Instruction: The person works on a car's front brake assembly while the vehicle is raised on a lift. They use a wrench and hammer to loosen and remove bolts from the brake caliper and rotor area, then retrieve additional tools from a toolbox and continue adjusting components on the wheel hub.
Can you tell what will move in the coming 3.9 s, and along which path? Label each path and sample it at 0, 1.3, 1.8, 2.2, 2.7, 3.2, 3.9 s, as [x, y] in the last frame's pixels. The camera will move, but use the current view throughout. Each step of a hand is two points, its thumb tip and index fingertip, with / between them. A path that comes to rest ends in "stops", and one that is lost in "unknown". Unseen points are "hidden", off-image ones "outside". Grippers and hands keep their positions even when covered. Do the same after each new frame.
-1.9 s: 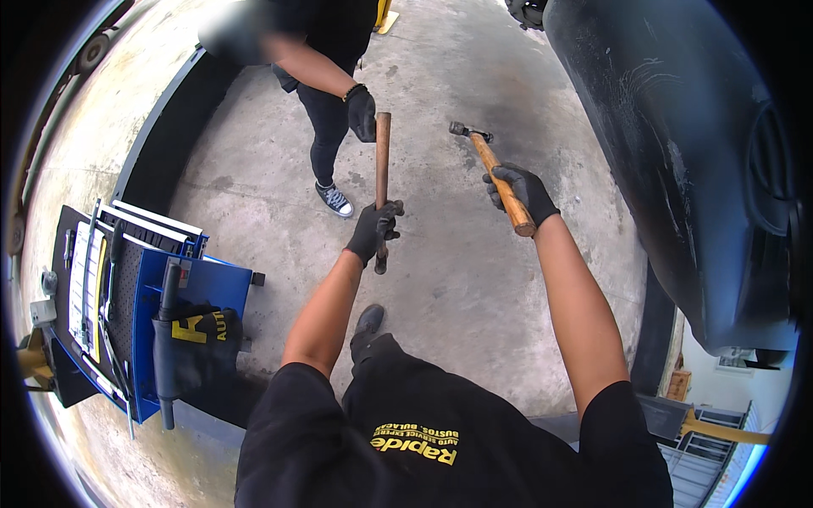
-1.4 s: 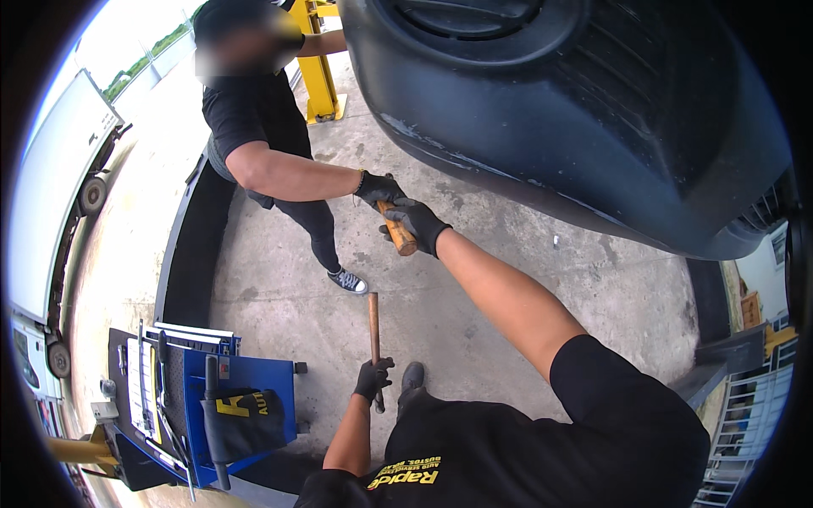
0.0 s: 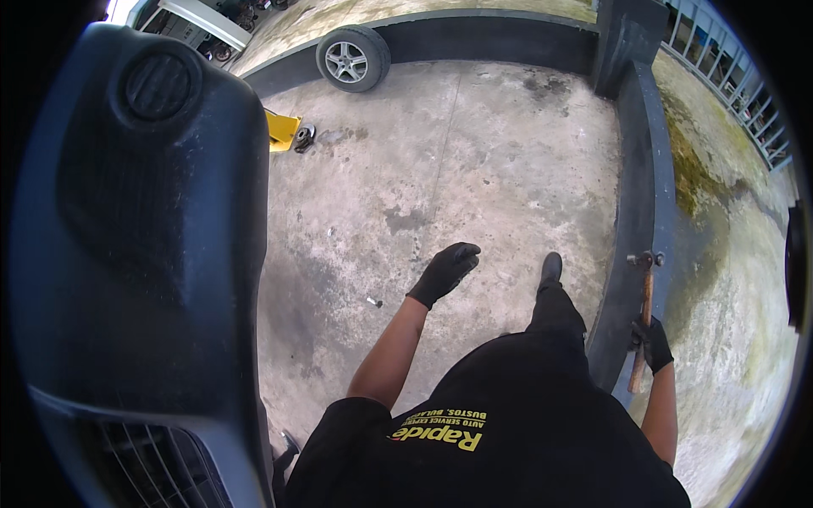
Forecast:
ball-peen hammer with long brown wooden handle: [644, 320] [389, 75] [331, 79] [308, 105] [324, 93] [311, 97] [322, 106]
steel combination wrench: hidden [184, 217] [185, 211] [189, 208] [189, 206] [189, 202] [199, 183]
left hand: [474, 262]/[476, 254] [224, 203]/[223, 212] [185, 208]/[179, 211] [185, 200]/[183, 202] [185, 202]/[182, 205] [184, 194]/[183, 196] [190, 174]/[187, 177]
right hand: [633, 323]/[631, 324] [381, 85]/[387, 85] [325, 88]/[328, 88] [297, 119]/[303, 117] [317, 104]/[320, 103] [301, 112]/[305, 110] [309, 121]/[315, 120]

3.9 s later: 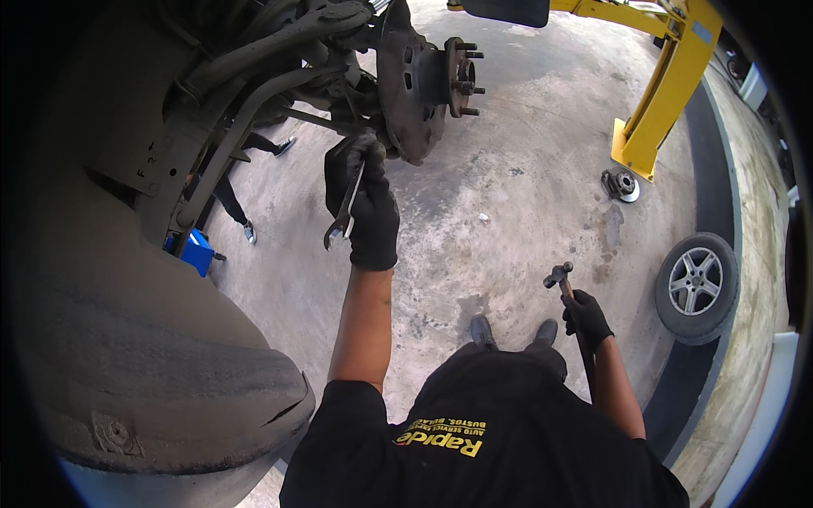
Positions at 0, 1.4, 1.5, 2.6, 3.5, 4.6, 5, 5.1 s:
ball-peen hammer with long brown wooden handle: [578, 325] [440, 308] [429, 302] [352, 252] [400, 242] [521, 412] [547, 442] [569, 415]
steel combination wrench: [352, 190] [397, 46] [397, 48] hidden [411, 23] [345, 43] [355, 144] [369, 157]
left hand: [376, 152]/[372, 143] [391, 79]/[391, 31] [393, 83]/[389, 34] unknown
right hand: [565, 297]/[564, 305] [443, 313]/[455, 310] [427, 305]/[439, 301] [314, 247]/[322, 239] [347, 238]/[363, 230] [522, 408]/[515, 409] [552, 429]/[543, 435] [568, 401]/[564, 408]

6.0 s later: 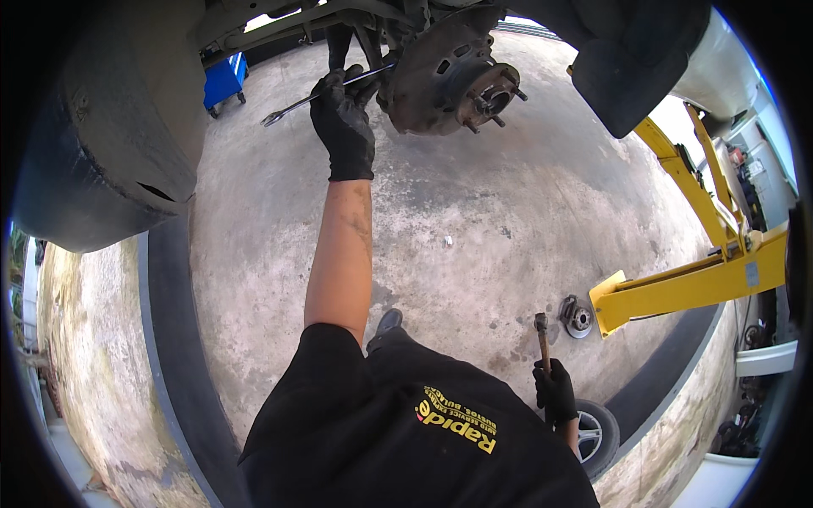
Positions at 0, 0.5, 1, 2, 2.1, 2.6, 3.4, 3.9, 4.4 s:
ball-peen hammer with long brown wooden handle: [549, 375] [615, 257] outside outside outside [361, 19] outside [489, 10] [507, 18]
steel combination wrench: [328, 90] [332, 76] [336, 82] [331, 86] [331, 86] [330, 89] [324, 82] [321, 80] [357, 108]
left hand: [336, 79]/[343, 69] [342, 66]/[354, 61] [394, 86]/[386, 76] [390, 82]/[380, 77] [390, 83]/[379, 78] [393, 86]/[382, 77] [242, 76]/[265, 63] [245, 58]/[259, 83] [298, 128]/[328, 131]
right hand: [539, 368]/[538, 369] [603, 259]/[599, 253] [409, 7]/outside outside outside outside outside [424, 7]/outside [420, 2]/outside

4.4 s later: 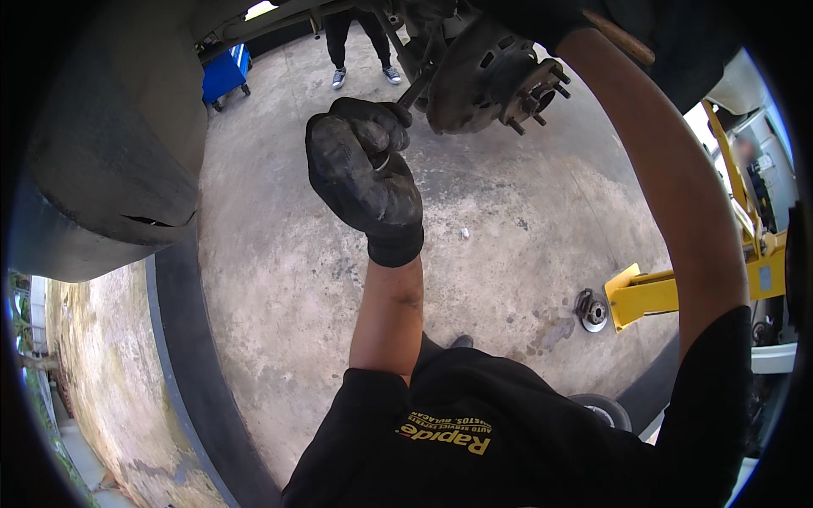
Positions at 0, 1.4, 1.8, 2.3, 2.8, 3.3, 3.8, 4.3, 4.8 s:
ball-peen hammer with long brown wooden handle: [559, 10] [534, 339] [528, 344] [522, 354] [526, 340] [518, 350] [519, 357] [517, 369] [514, 354]
steel combination wrench: [400, 108] [364, 41] [392, 51] [370, 94] [405, 109] [389, 87] [372, 47] [357, 65] [388, 113]
left hand: [325, 133]/[362, 135] [313, 6]/[325, 30] [380, 8]/[383, 25] [346, 82]/[378, 98] [411, 136]/[417, 130] [383, 149]/[402, 129] [332, 8]/[347, 18] [315, 50]/[334, 47] [393, 134]/[396, 115]
right hand: outside [522, 325]/[525, 341] [517, 331]/[520, 347] [512, 342]/[516, 354] [515, 329]/[518, 344] [507, 339]/[511, 351] [509, 347]/[512, 359] [507, 362]/[511, 373] [504, 346]/[506, 357]

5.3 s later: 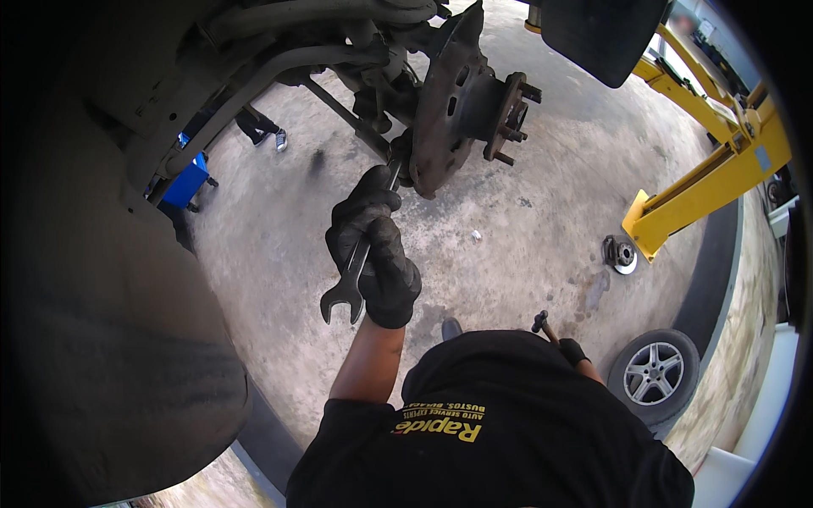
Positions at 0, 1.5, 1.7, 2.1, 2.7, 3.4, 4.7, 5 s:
ball-peen hammer with long brown wooden handle: [560, 347] [547, 106] stops
steel combination wrench: [368, 232] [350, 123] [386, 225] [373, 220] [340, 220] [348, 116] [390, 236] [403, 220]
left hand: [382, 227]/[376, 210] [321, 102]/[325, 97] [369, 213]/[368, 201] [379, 245]/[373, 214] [340, 274]/[336, 226] [320, 72]/[323, 75] [403, 243]/[392, 226] [446, 241]/[431, 233]
right hand: [549, 344]/[554, 352] [521, 61]/[525, 80] [522, 57]/[524, 73] stops

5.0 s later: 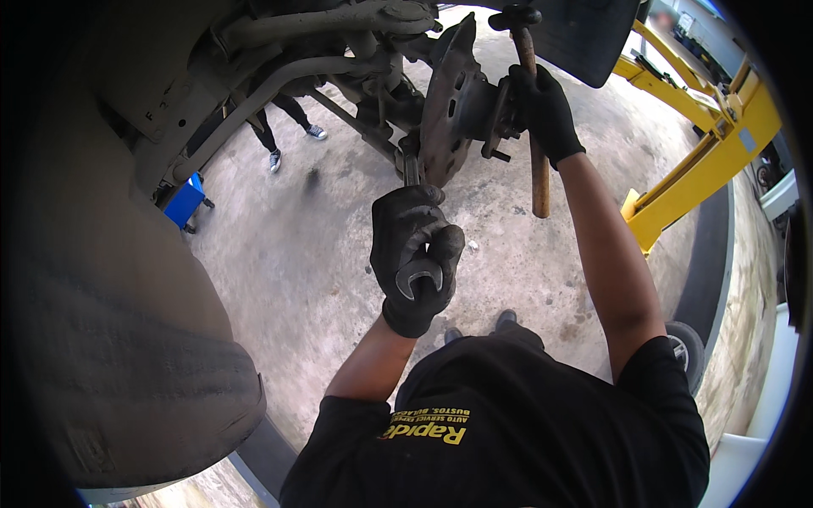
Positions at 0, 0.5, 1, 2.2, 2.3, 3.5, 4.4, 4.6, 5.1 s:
steel combination wrench: [414, 210] [362, 183] [348, 122] [420, 216] [418, 217] [338, 119] [332, 141] [328, 155] [405, 207]
left hand: [455, 229]/[441, 220] [332, 226]/[356, 185] [306, 91]/[317, 93] [466, 247]/[459, 236] [465, 248]/[458, 237] [286, 99]/[297, 84] [283, 122]/[293, 105] [282, 152]/[287, 130] [442, 247]/[425, 217]

